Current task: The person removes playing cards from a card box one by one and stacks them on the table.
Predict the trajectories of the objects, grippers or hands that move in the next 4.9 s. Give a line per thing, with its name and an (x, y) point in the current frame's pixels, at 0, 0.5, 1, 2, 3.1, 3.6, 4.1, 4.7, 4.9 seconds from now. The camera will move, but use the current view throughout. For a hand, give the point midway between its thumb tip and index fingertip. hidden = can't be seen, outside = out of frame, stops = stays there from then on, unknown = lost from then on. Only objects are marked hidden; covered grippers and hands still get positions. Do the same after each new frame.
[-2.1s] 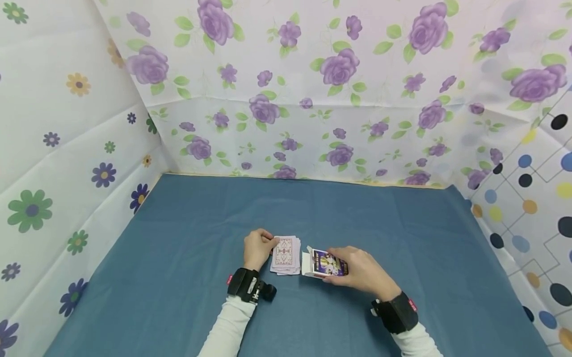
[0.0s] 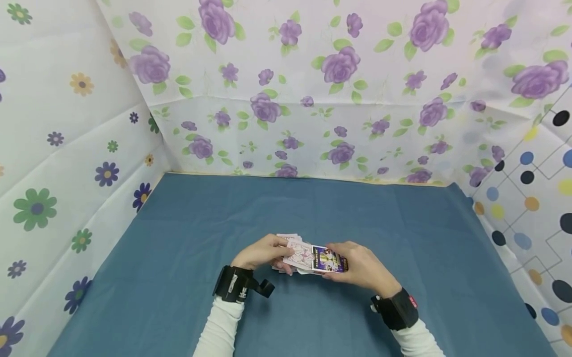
red-backed playing card: (299, 255) (294, 248) (281, 248) (284, 243) (284, 243) (284, 243) (284, 243) hidden hidden
red-backed playing card: hidden hidden hidden hidden hidden hidden (310, 262) (303, 261) (298, 259)
left hand: (287, 253) (280, 238) (273, 230) (276, 232) (308, 259) (306, 263) (306, 262) (292, 256) (291, 252)

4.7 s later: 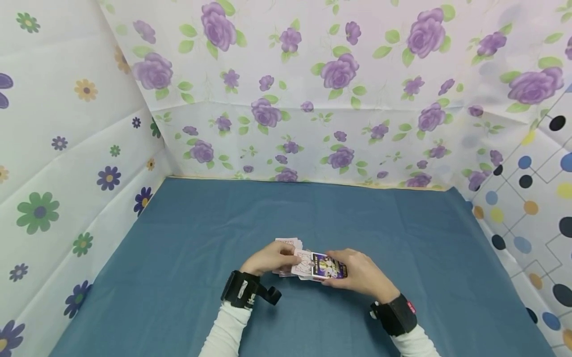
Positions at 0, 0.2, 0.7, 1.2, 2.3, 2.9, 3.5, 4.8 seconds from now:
red-backed playing card: (303, 263) (295, 262) (288, 261) (286, 249) (280, 251) stops
left hand: (292, 260) (291, 256) (283, 246) (276, 235) (274, 236) (305, 262) (306, 265) (284, 254)

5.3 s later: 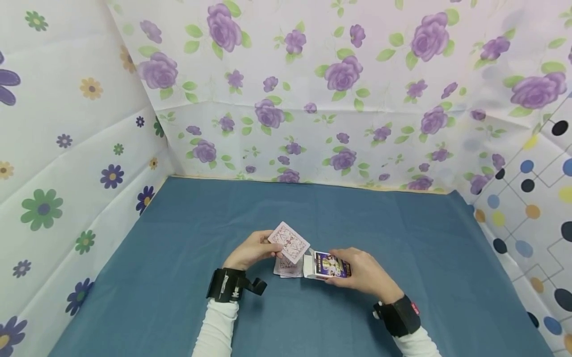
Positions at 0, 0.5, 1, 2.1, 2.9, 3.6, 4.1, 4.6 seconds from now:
red-backed playing card: (289, 242) (279, 244) (288, 254) hidden (287, 243) hidden hidden hidden
red-backed playing card: hidden hidden hidden hidden (313, 261) (307, 257) (300, 251) (285, 254)
left hand: (281, 241) (274, 234) (281, 238) (310, 257) (308, 269) (294, 262) (287, 244) (278, 233)

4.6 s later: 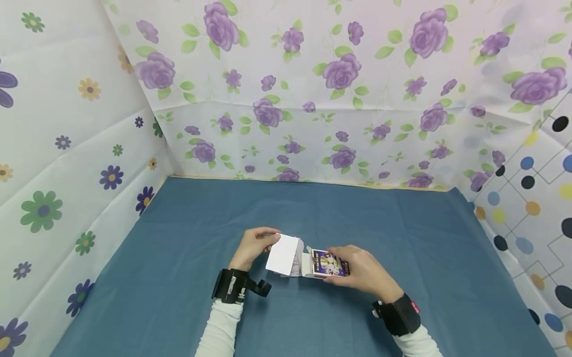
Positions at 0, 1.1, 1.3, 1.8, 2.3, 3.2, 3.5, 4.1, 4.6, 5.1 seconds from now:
red-backed playing card: hidden hidden hidden hidden (306, 262) (296, 245) (290, 243) (284, 249) stops
left hand: (277, 232) (278, 234) (301, 250) (306, 266) (299, 263) (285, 241) (279, 234) (273, 239) (278, 237) (305, 264)

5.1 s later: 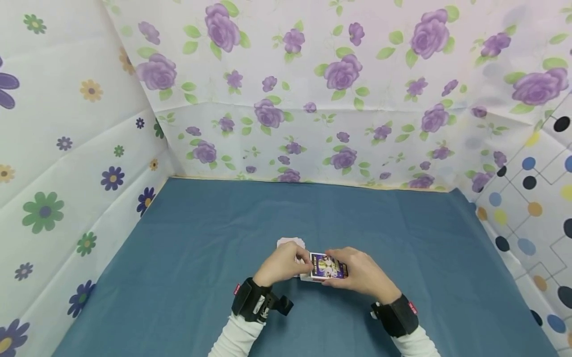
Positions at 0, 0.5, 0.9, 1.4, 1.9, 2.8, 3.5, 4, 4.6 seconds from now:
red-backed playing card: hidden hidden hidden (311, 260) (307, 260) (300, 243) (288, 249) (291, 252) (291, 252)
left hand: (306, 265) (303, 267) (306, 268) (302, 265) (290, 260) (281, 234) (274, 235) (276, 239) (292, 239)

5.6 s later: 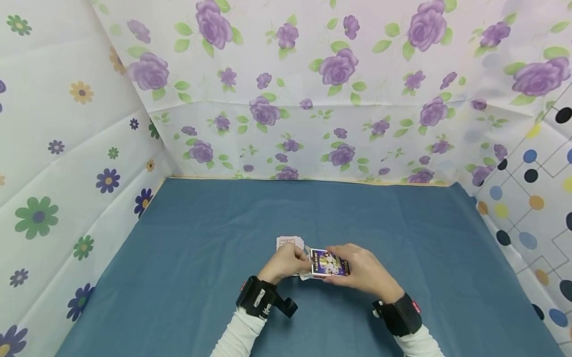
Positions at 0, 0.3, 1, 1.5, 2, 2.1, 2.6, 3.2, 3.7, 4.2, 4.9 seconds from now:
red-backed playing card: hidden (307, 260) (292, 246) (276, 241) (279, 247) (280, 248) (287, 254) stops
left hand: (306, 265) (304, 264) (279, 243) (267, 229) (267, 233) (268, 233) (273, 236) (279, 234) (326, 255) (337, 279) (338, 272)

